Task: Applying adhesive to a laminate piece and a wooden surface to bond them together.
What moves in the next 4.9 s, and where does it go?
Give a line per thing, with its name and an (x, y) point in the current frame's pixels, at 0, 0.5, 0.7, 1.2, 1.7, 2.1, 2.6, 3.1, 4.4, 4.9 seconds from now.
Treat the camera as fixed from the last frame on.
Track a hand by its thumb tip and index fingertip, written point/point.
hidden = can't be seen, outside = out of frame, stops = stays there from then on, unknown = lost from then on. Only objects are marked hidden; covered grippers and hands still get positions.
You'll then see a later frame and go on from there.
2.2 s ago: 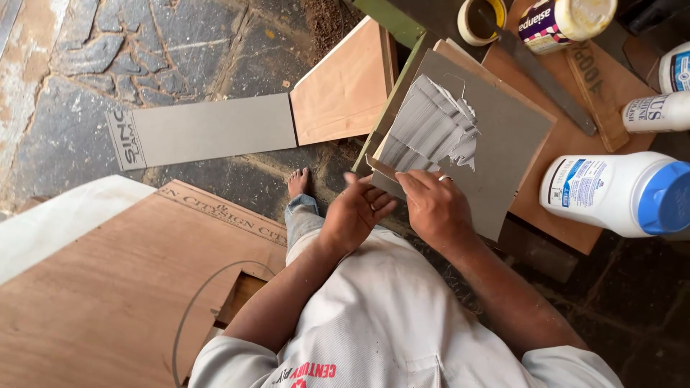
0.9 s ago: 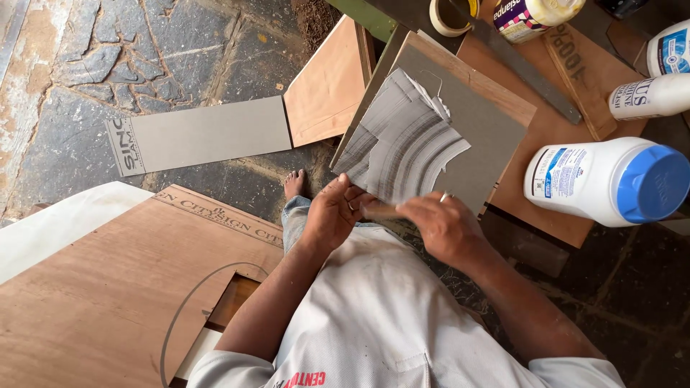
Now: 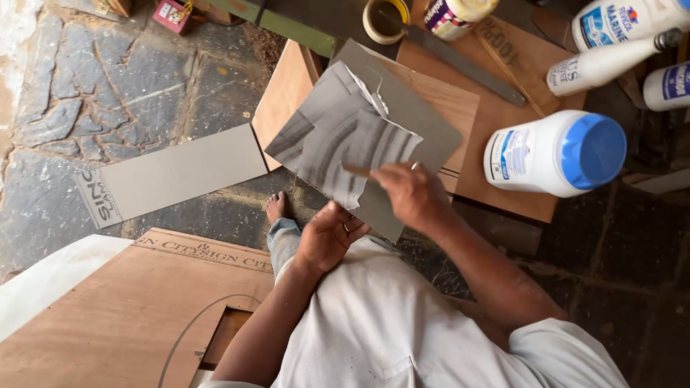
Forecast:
grey square laminate piece: (364, 138) (357, 138) (349, 141) (355, 139) (355, 166) (343, 164) (355, 155) (361, 158) (353, 147) (330, 138)
flat brown glue spreader: (369, 172) (378, 253) (396, 144) (379, 268) (459, 173) (407, 161) (328, 151) (304, 188) (354, 255) (345, 198)
left hand: (332, 199)/(352, 202) (311, 197)/(334, 199) (330, 215)/(339, 191) (323, 206)/(336, 192) (250, 159)/(282, 156) (306, 235)/(309, 204) (308, 218)/(308, 190) (308, 212)/(314, 187) (265, 204)/(299, 184) (306, 206)/(320, 213)
right hand: (385, 177)/(377, 170) (398, 243)/(383, 239) (417, 156)/(409, 149) (407, 246)/(391, 246) (475, 179)/(465, 168) (424, 166)/(416, 152) (338, 161)/(325, 156) (325, 187)/(313, 179) (381, 233)/(369, 232) (373, 197)/(359, 191)

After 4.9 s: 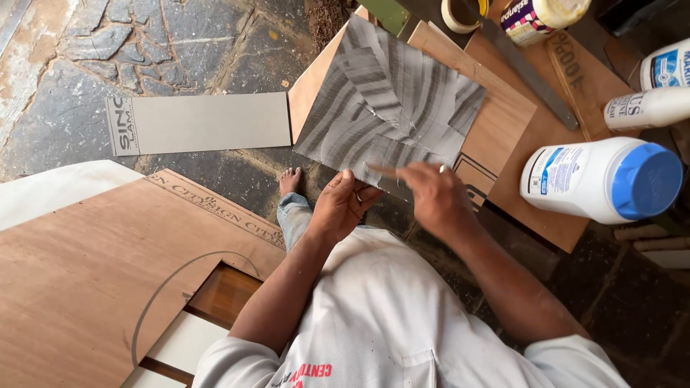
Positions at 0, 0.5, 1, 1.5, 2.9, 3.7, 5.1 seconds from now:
grey square laminate piece: (388, 112) (395, 109) (400, 111) (368, 95) (312, 76) (306, 46) (585, 23)
flat brown glue spreader: (388, 171) (414, 156) (427, 231) (511, 214) (450, 117) (318, 74) (482, 225)
left hand: (345, 172)/(356, 182) (359, 169)/(376, 174) (353, 167)/(364, 173) (327, 159)/(330, 172) (249, 93)/(246, 107) (241, 70)/(262, 58) (494, 44)/(519, 24)
right hand: (415, 178)/(403, 169) (436, 158)/(429, 154) (459, 236)/(446, 228) (526, 222)/(525, 211) (458, 127)/(458, 123) (343, 96)/(336, 84) (487, 251)/(493, 236)

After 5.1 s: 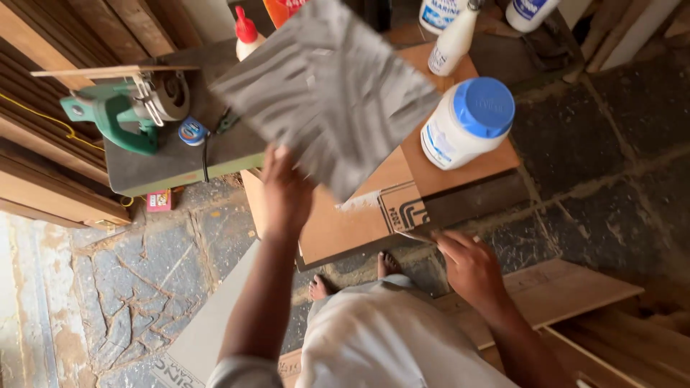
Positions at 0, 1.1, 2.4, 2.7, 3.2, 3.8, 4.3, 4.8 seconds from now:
grey square laminate piece: (326, 95) (374, 105) stops
flat brown glue spreader: (420, 237) (419, 210) (403, 190) (316, 172) (306, 173) (295, 202) (285, 227) (327, 197)
square plywood board stamped 2024: (356, 205) (356, 205) (335, 206) (342, 209) (338, 212) (338, 210) (333, 205) (327, 203)
left hand: (295, 158)/(294, 136) (316, 102)/(315, 104) (269, 242)/(251, 223) (274, 258)/(264, 244) (270, 263)/(276, 264) (273, 261)/(277, 263) (272, 259)/(275, 262) (279, 257)/(285, 261)
right hand: (443, 249)/(434, 236) (435, 215)/(432, 211) (411, 192)/(407, 185) (335, 179)/(325, 169) (321, 184)/(313, 176) (271, 260)/(264, 250) (307, 244)/(294, 232) (343, 221)/(338, 211)

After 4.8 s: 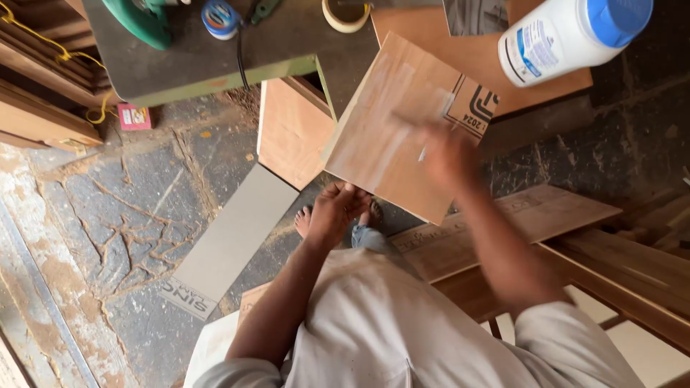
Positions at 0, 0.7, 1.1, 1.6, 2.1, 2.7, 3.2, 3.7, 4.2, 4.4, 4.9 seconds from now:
flat brown glue spreader: (410, 121) (397, 236) (402, 238) (467, 148) (477, 184) (469, 191) (447, 130) (474, 163) (460, 192) (468, 189) (491, 151)
square plywood board stamped 2024: (410, 127) (424, 134) (430, 131) (426, 140) (432, 130) (446, 135) (433, 136) (436, 135) (444, 136) (447, 132) (433, 135)
left hand: (349, 187)/(356, 191) (349, 168)/(356, 174) (354, 155)/(358, 162) (360, 195)/(364, 200) (402, 222)/(406, 223) (406, 223)/(407, 224) (395, 227)/(428, 219) (376, 227)/(413, 219) (372, 222)/(417, 216) (371, 222)/(414, 216) (432, 214)/(454, 201)
right hand: (427, 149)/(421, 137) (425, 227)/(416, 218) (427, 229)/(404, 226) (483, 166)/(480, 159) (482, 205)/(468, 191) (475, 192)/(457, 191) (478, 134)/(462, 134) (500, 167)/(485, 164) (487, 207)/(469, 202) (495, 199)/(480, 199) (519, 150)/(498, 145)

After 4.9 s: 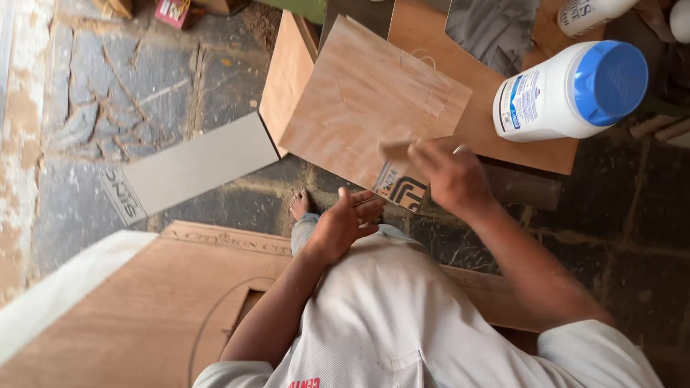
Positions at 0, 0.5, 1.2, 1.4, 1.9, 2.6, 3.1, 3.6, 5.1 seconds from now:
flat brown glue spreader: (412, 149) (436, 168) (368, 201) (349, 211) (406, 214) (402, 213) (426, 168) hidden (410, 187)
square plywood board stamped 2024: (375, 111) (366, 110) (367, 114) (367, 113) (359, 119) (365, 114) (360, 119) stops
left hand: (340, 188)/(372, 192) (353, 192)/(384, 199) (371, 203)/(374, 205) (371, 202)/(376, 204) (357, 209)/(371, 202) (341, 212)/(358, 204) (335, 207)/(380, 190) (335, 205)/(377, 191) (309, 219)/(368, 196)
right hand: (437, 161)/(420, 146) (436, 191)/(424, 174) (393, 190)/(377, 181) (375, 202)/(365, 197) (413, 216)/(397, 219) (427, 198)/(411, 198) (425, 191)/(411, 172) (437, 161)/(424, 154) (440, 181)/(419, 176)

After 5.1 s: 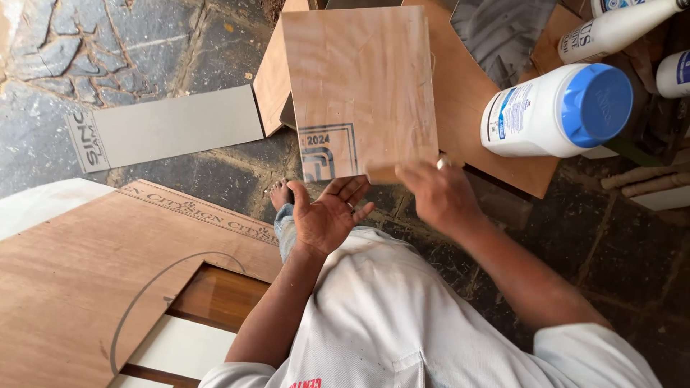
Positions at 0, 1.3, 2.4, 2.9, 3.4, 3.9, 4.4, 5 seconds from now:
flat brown glue spreader: (395, 172) (412, 125) (421, 87) (451, 152) (470, 184) (389, 89) (393, 121) (430, 116)
left hand: (289, 183)/(352, 176) (329, 169)/(378, 171) (326, 168)/(379, 169) (338, 163)/(390, 166) (338, 162)/(386, 166) (321, 178)/(379, 172) (313, 175)/(379, 169) (315, 170)/(378, 165)
right hand: (424, 173)/(406, 164) (434, 128)/(419, 130) (452, 97)/(437, 88) (439, 166)/(432, 146) (448, 190)/(449, 181) (402, 96)/(384, 85) (410, 121)/(388, 124) (444, 132)/(422, 124)

